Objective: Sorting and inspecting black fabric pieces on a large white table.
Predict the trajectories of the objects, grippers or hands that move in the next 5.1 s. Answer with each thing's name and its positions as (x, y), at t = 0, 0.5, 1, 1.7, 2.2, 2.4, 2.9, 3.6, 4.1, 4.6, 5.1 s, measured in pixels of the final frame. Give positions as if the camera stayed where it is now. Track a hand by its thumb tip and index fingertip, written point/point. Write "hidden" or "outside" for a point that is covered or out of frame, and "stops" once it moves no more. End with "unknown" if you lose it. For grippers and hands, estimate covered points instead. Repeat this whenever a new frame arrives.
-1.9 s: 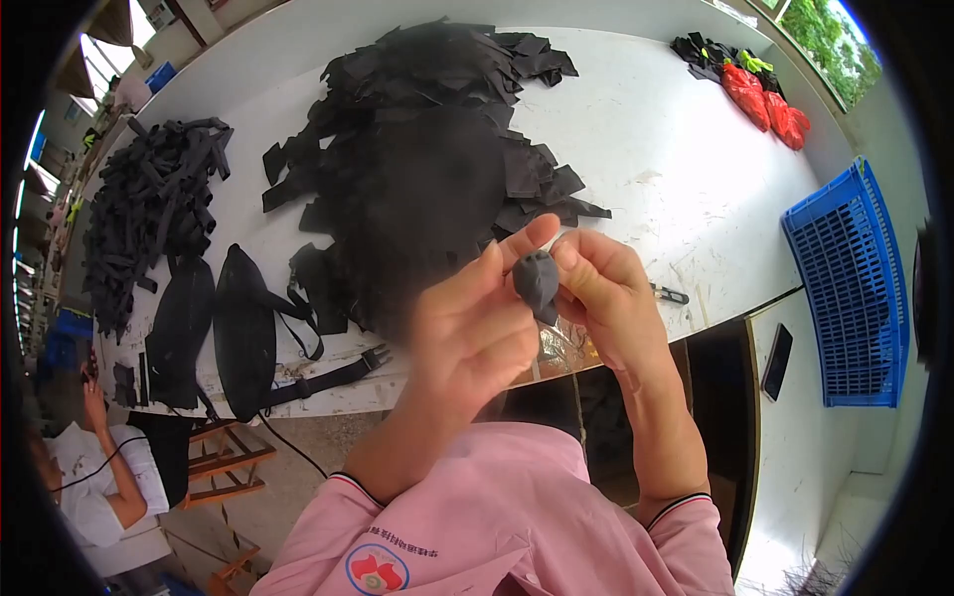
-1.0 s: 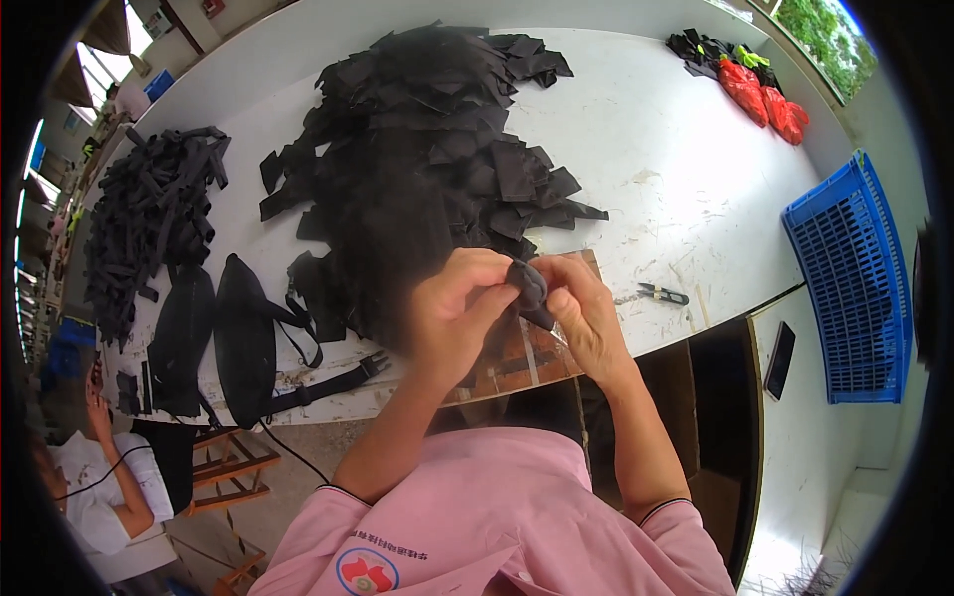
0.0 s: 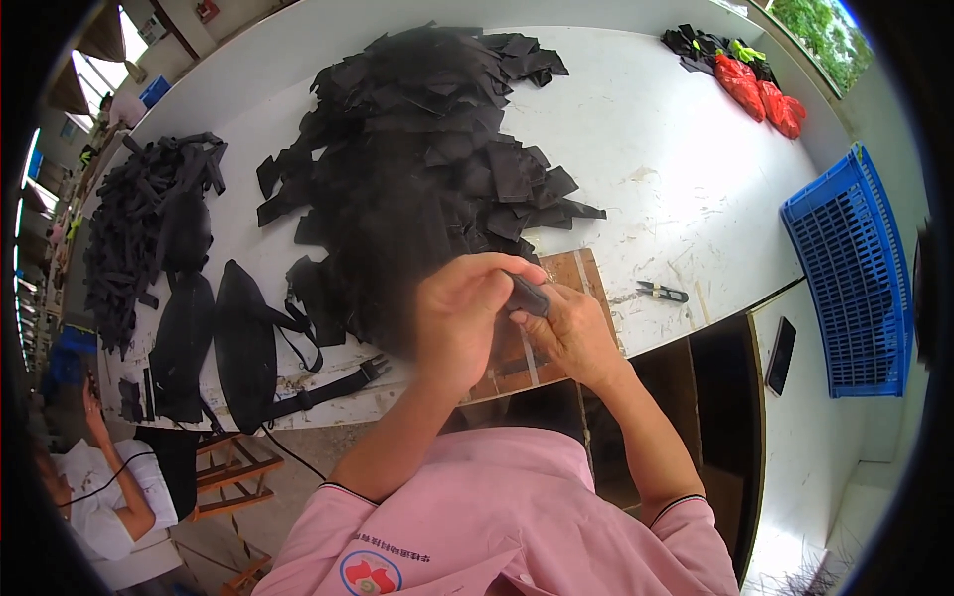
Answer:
black fabric sleeve: (526, 297) (499, 314) (676, 356) hidden hidden hidden hidden hidden hidden hidden hidden
black fabric sleeve: hidden hidden hidden (486, 352) (514, 359) (516, 369) (519, 367) (530, 347) (532, 397) (516, 339) (523, 293)
left hand: (499, 282)/(517, 260) (473, 280)/(486, 275) (508, 187)/(495, 190) (453, 384)/(455, 364) (482, 354)/(486, 363) (484, 368)/(487, 364) (508, 368)/(508, 362) (513, 364)/(514, 351) (512, 400)/(531, 365) (505, 332)/(505, 324) (493, 285)/(505, 276)
right hand: (516, 317)/(532, 310) (504, 325)/(530, 329) (655, 375)/(629, 404) (487, 380)/(480, 367) (534, 384)/(533, 369) (530, 391)/(529, 375) (519, 381)/(524, 367) (536, 367)/(537, 364) (542, 362)/(541, 371) (531, 330)/(534, 335) (534, 287)/(535, 304)

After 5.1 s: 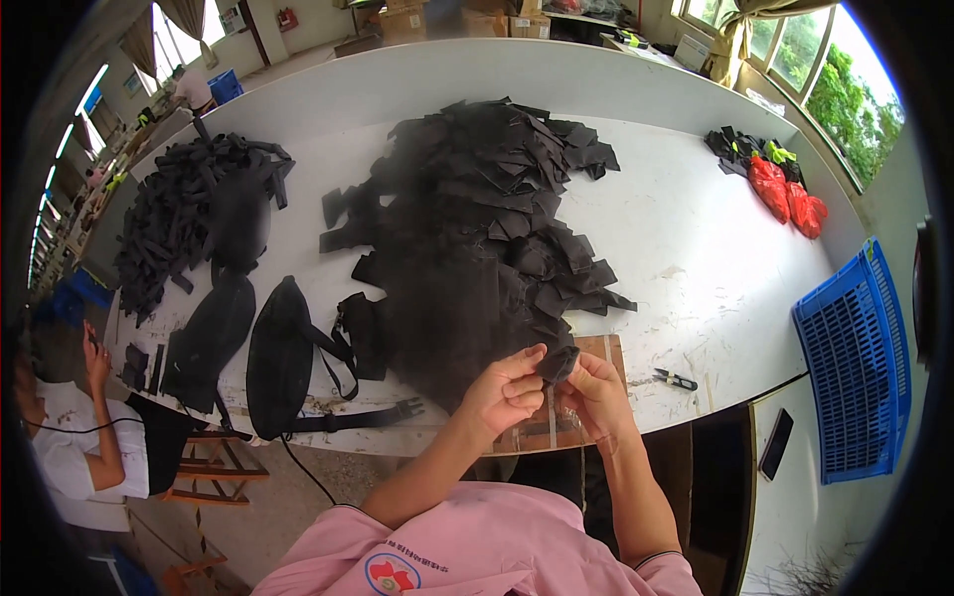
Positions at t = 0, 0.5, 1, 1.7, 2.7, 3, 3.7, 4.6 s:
black fabric sleeve: (558, 364) (571, 367) (560, 357) (563, 366) (670, 433) (632, 486) hidden hidden
left hand: (534, 353)/(545, 347) (557, 363)/(565, 355) (582, 374)/(582, 363) (558, 357)/(563, 344) (575, 306)/(575, 283) (556, 288)/(561, 288) (479, 335)/(468, 323) (497, 392)/(489, 359)
right hand: (568, 360)/(566, 374) (600, 349)/(588, 359) (549, 383)/(561, 378) (545, 388)/(563, 384) (658, 443)/(634, 468) (620, 488)/(612, 503) (570, 449)/(569, 459) (503, 422)/(509, 406)

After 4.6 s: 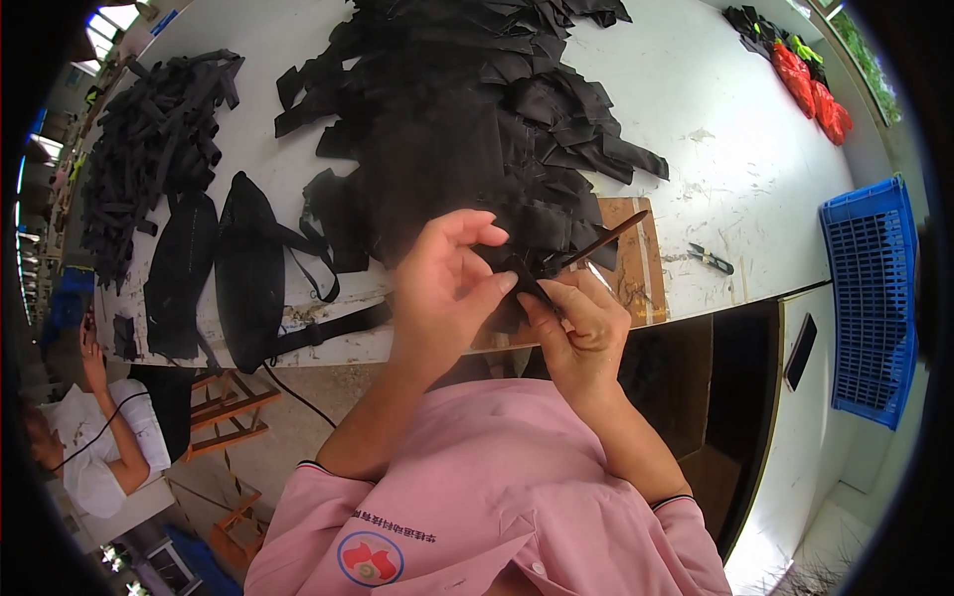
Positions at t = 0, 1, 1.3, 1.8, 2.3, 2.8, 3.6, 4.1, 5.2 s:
black fabric sleeve: (528, 283) (540, 300) (534, 300) (557, 335) (564, 308) (586, 245) (590, 231) (605, 249) (586, 245)
left hand: (514, 275)/(500, 229) (525, 301)/(515, 287) (530, 315)/(529, 291) (540, 364)/(550, 327) (544, 302)/(534, 289) (553, 237)/(573, 215) (587, 246)/(592, 221) (615, 265)/(618, 241) (549, 202)/(564, 202)
right hand: (523, 313)/(530, 293) (553, 303)/(554, 291) (547, 311)/(545, 306) (578, 320)/(566, 328) (581, 295)/(577, 315) (601, 224)/(600, 259) (578, 261)/(599, 259) (586, 265)/(589, 260) (575, 266)/(604, 267)

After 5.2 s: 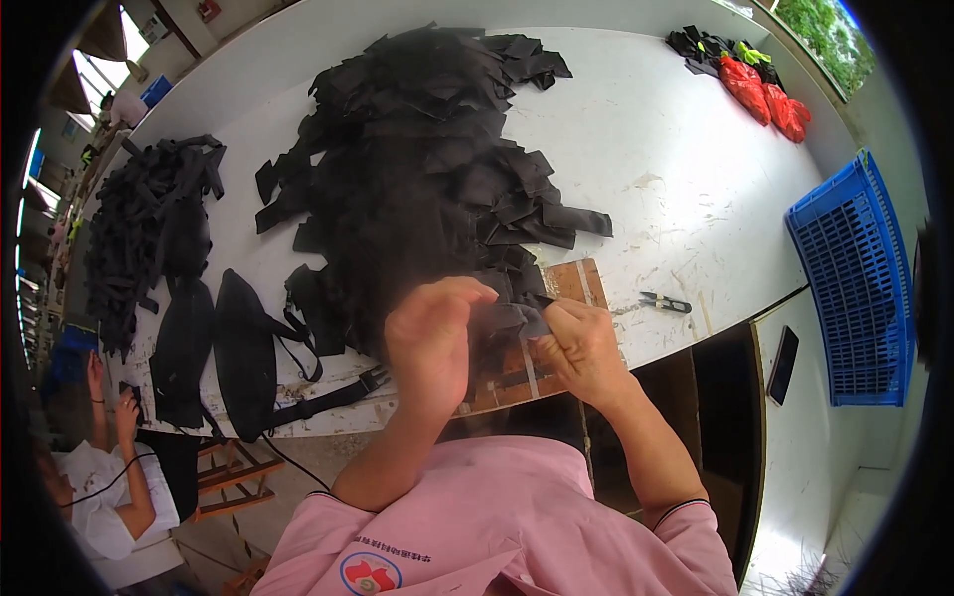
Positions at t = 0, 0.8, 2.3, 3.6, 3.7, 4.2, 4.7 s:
black fabric sleeve: (510, 325) (684, 342) hidden hidden hidden hidden hidden
black fabric sleeve: hidden hidden (486, 355) (498, 381) (500, 377) (487, 367) (489, 363)
left hand: (459, 300)/(474, 297) (428, 292)/(419, 281) (458, 354)/(447, 340) (489, 394)/(490, 391) (494, 397)/(493, 394) (478, 378)/(474, 367) (477, 379)/(474, 353)
right hand: (512, 340)/(541, 337) (673, 359)/(642, 388) (475, 366)/(487, 367) (503, 413)/(518, 399) (504, 409)/(518, 390) (503, 382)/(502, 372) (501, 375)/(497, 382)

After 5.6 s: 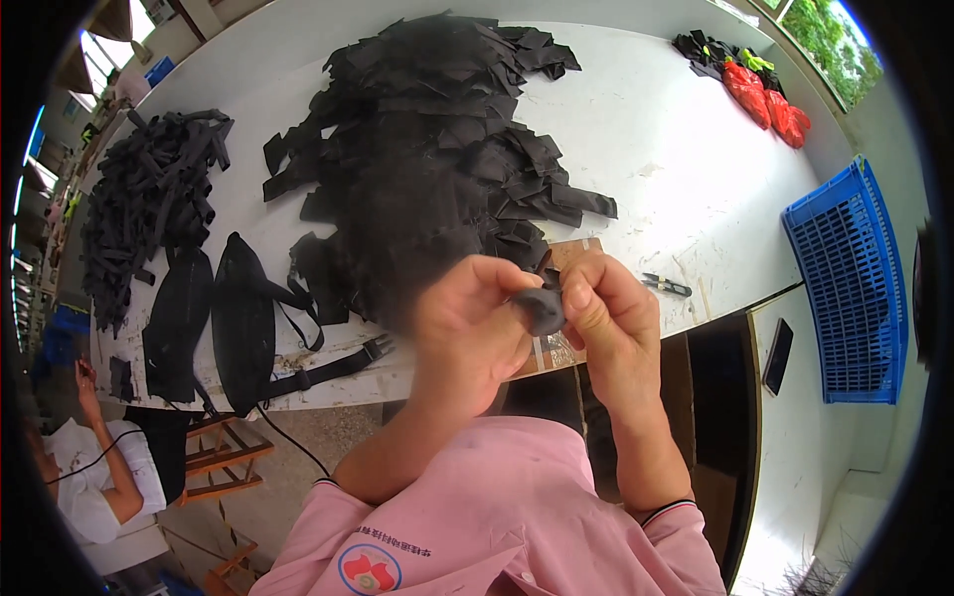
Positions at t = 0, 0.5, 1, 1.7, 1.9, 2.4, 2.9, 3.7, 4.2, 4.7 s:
black fabric sleeve: (541, 305) (528, 274) (552, 268) (553, 283) (549, 272) (524, 285) (692, 274) hidden hidden hidden
black fabric sleeve: hidden hidden hidden hidden hidden hidden hidden (493, 318) (530, 328) (522, 332)
left hand: (523, 299)/(522, 279) (503, 262)/(523, 254) (532, 271)/(538, 249) (568, 292)/(559, 281) (566, 280)/(560, 254) (494, 252)/(508, 249) (415, 258)/(410, 244) (498, 328)/(499, 342) (525, 337)/(514, 339) (508, 331)/(503, 332)
right hand: (571, 284)/(569, 308) (544, 260)/(545, 288) (550, 287)/(545, 262) (532, 307)/(539, 307) (527, 301)/(539, 300) (530, 300)/(552, 306) (682, 298)/(650, 348) (505, 338)/(502, 335) (525, 345)/(546, 347) (509, 358)/(532, 336)

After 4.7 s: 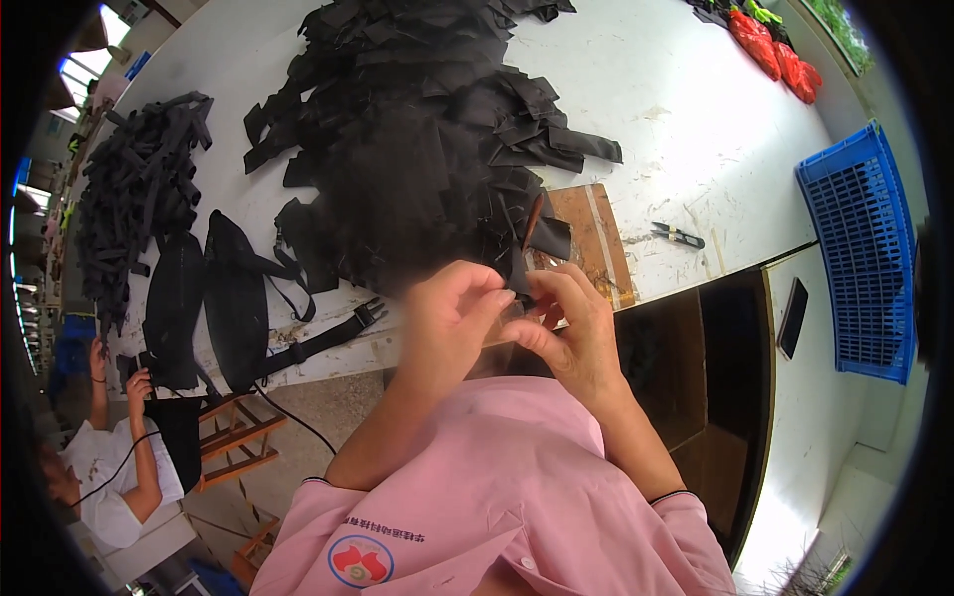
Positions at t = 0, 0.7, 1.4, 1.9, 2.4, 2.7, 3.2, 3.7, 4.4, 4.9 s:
black fabric sleeve: (519, 291) (496, 254) (502, 356) (530, 280) (530, 208) (515, 214) (541, 220) (530, 246) (560, 244) (549, 223)
left hand: (503, 289)/(497, 292) (486, 310)/(480, 270) (498, 365)/(520, 303) (522, 286)/(513, 279) (483, 183)/(516, 161) (485, 184)/(505, 167) (518, 213)/(525, 160) (504, 218)/(496, 197) (506, 215)/(533, 185) (525, 219)/(530, 206)
right hand: (505, 320)/(531, 295) (511, 291)/(514, 284) (523, 294)/(519, 308) (537, 279)/(551, 282) (550, 186)/(558, 218) (530, 182)/(538, 211) (548, 190)/(555, 209) (549, 219)/(566, 230) (543, 191)/(549, 221) (555, 199)/(552, 213)

